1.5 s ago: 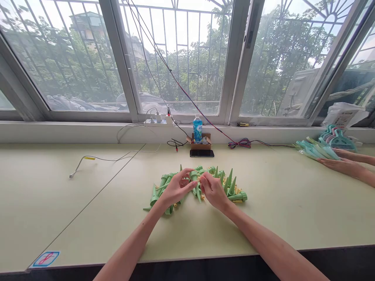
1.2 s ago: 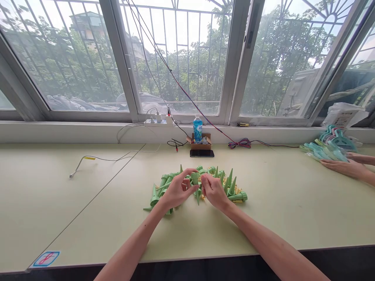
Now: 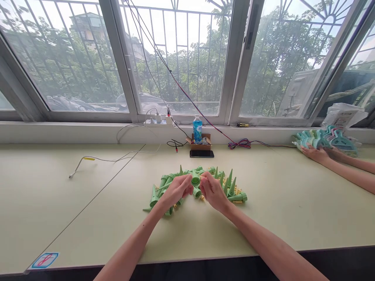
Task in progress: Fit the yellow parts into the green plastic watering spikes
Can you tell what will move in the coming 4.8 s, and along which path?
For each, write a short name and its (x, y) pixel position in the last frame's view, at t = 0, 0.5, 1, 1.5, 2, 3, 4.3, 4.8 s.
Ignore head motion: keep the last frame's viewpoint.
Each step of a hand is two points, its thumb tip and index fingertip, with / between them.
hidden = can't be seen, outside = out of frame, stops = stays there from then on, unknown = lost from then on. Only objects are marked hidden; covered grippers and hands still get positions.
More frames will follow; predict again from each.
left hand: (193, 175)/(190, 193) (200, 188)/(200, 182) (198, 184)/(200, 174) (196, 178)/(198, 174) (199, 186)/(198, 172) (190, 172)/(194, 196) (198, 188)/(204, 177) (195, 175)/(196, 174)

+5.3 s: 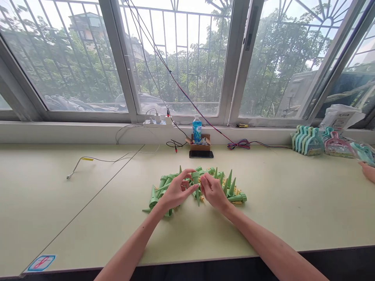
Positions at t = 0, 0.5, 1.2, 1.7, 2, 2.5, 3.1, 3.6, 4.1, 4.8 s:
green plastic watering spike: (196, 184) (197, 178) (196, 181) (198, 176) (197, 180) (196, 182) (196, 184) (198, 178) stops
left hand: (198, 184)/(197, 174) (197, 181)/(196, 173) (192, 176)/(191, 195) (199, 187)/(199, 176) (199, 188)/(203, 178) (195, 176)/(197, 175) (199, 186)/(199, 173) (192, 174)/(193, 190) (190, 172)/(191, 197) (198, 183)/(201, 182)

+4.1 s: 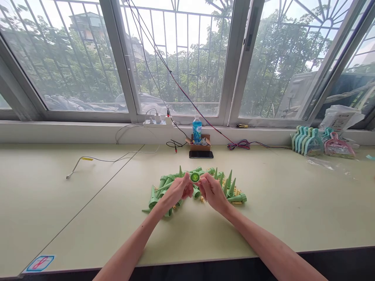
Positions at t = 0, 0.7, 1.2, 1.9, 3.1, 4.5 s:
left hand: (190, 173)/(191, 198) (197, 184)/(200, 182) (198, 187)/(202, 178) (197, 181)/(199, 176) (189, 171)/(194, 197) (199, 188)/(201, 183)

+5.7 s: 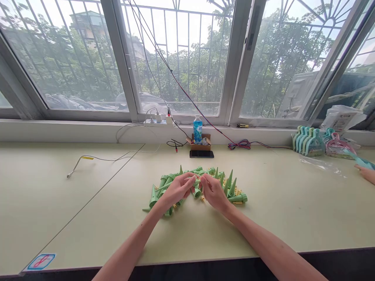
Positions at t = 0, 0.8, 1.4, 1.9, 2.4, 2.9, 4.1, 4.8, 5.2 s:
left hand: (197, 177)/(200, 180) (200, 189)/(200, 178) (192, 171)/(193, 192) (191, 171)/(196, 199) (195, 176)/(192, 195) (200, 189)/(198, 186) (200, 188)/(200, 178) (193, 173)/(193, 190) (192, 171)/(196, 194)

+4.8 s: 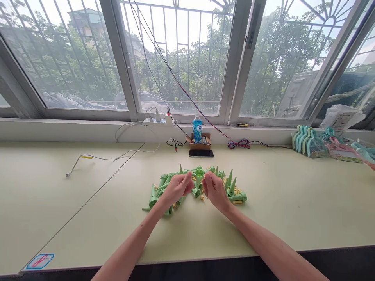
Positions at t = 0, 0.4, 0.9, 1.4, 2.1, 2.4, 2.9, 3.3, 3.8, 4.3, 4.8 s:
green plastic watering spike: (199, 177) (195, 178) (196, 183) (198, 179) (198, 184) (198, 187) (199, 177) (197, 181) (198, 185) (198, 179) (199, 177)
left hand: (192, 172)/(193, 190) (192, 171)/(196, 193) (194, 175)/(191, 194) (200, 188)/(198, 183) (198, 179)/(199, 178) (200, 189)/(200, 176) (193, 173)/(195, 187) (194, 174)/(196, 200) (198, 180)/(192, 196) (200, 189)/(199, 185) (200, 184)/(199, 184)

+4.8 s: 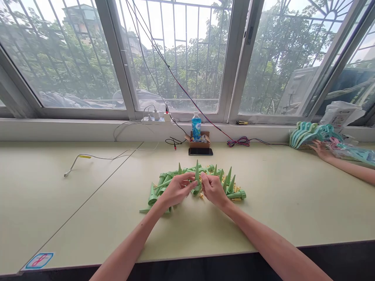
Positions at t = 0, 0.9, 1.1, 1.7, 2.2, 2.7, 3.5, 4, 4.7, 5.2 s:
green plastic watering spike: (197, 176) (197, 177) (198, 179) (197, 182) (197, 185) (198, 177) (198, 183) (199, 177) (199, 176) (198, 179)
left hand: (199, 183)/(198, 183) (199, 183)/(196, 185) (199, 183)/(198, 184) (198, 178)/(200, 177) (200, 187)/(201, 177) (193, 173)/(192, 189) (196, 178)/(196, 196) (200, 186)/(200, 183) (199, 181)/(197, 184) (200, 184)/(196, 191)

